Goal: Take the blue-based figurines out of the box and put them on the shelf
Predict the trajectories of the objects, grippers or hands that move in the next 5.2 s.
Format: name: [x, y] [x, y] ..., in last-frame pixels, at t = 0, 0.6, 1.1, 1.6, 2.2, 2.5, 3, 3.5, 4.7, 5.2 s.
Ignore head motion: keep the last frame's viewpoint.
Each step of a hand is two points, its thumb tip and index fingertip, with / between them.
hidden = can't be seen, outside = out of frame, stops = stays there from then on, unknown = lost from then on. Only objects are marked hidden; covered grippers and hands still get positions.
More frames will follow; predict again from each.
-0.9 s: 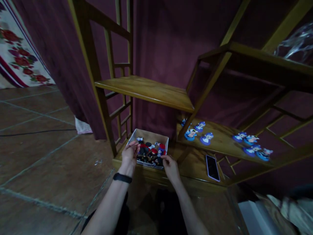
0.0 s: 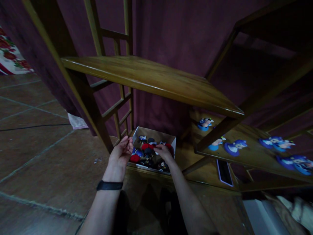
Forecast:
small white figurine with a blue-purple base: [165, 152] [165, 152] hidden hidden [159, 151] [158, 151] [157, 149] [153, 149] [157, 146] [159, 146]
left hand: [129, 142]/[127, 137] [130, 142]/[129, 137] [130, 142]/[130, 137] [131, 142]/[130, 138] [131, 143]/[131, 138] [132, 143]/[132, 138] [139, 144]/[138, 140] [149, 147]/[149, 144] [152, 145]/[151, 146] [155, 147]/[153, 146]
right hand: [155, 149]/[154, 148] [168, 148]/[166, 147] [162, 150]/[164, 149] unknown

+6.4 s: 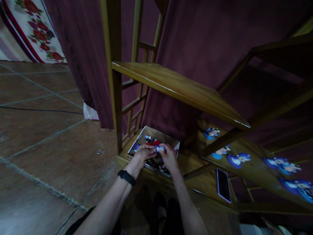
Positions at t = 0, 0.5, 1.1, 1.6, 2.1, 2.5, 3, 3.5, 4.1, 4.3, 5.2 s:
small white figurine with a blue-purple base: [159, 149] [160, 149] [160, 150] [160, 146] [165, 149] [167, 154] hidden hidden hidden [164, 154] [160, 152]
left hand: [158, 149]/[155, 148] [158, 148]/[157, 148] [159, 149]/[155, 149] [158, 148]/[156, 148] [164, 151]/[162, 149] [166, 156]/[165, 155] [164, 159]/[165, 151] [162, 160]/[167, 149] [163, 162]/[166, 154] [162, 156]/[163, 154] [160, 152]/[159, 152]
right hand: [161, 151]/[159, 146] [161, 150]/[159, 145] [161, 151]/[157, 147] [163, 150]/[164, 142] [165, 152]/[164, 149] [166, 157]/[167, 156] [167, 153]/[168, 153] [165, 156]/[167, 153] [166, 157]/[168, 154] [164, 156]/[165, 154] [163, 152]/[163, 152]

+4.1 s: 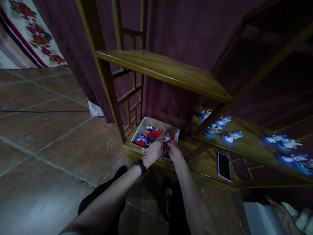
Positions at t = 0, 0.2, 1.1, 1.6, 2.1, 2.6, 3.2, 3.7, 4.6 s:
left hand: [163, 146]/[166, 140] [162, 142]/[163, 140] [159, 138]/[158, 138] [160, 138]/[157, 138] [158, 137]/[157, 137] [159, 137]/[157, 137] [160, 139]/[158, 136] [160, 137]/[158, 136] [158, 134]/[157, 136]
right hand: [166, 142]/[167, 140] [163, 141]/[164, 140] [162, 138]/[162, 138] [161, 137]/[160, 138] [161, 137]/[161, 138] [161, 137]/[161, 137] [163, 135]/[161, 135] [162, 135]/[160, 136] [161, 137]/[160, 137]

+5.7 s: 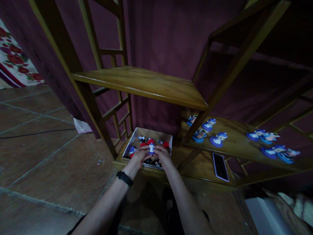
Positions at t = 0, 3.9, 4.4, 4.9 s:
small white figurine with a blue-purple base: [151, 149] [155, 217] [155, 218] [146, 193]
left hand: [151, 150]/[151, 147] [149, 221]/[157, 207] [147, 224]/[159, 212] [145, 197]/[148, 189]

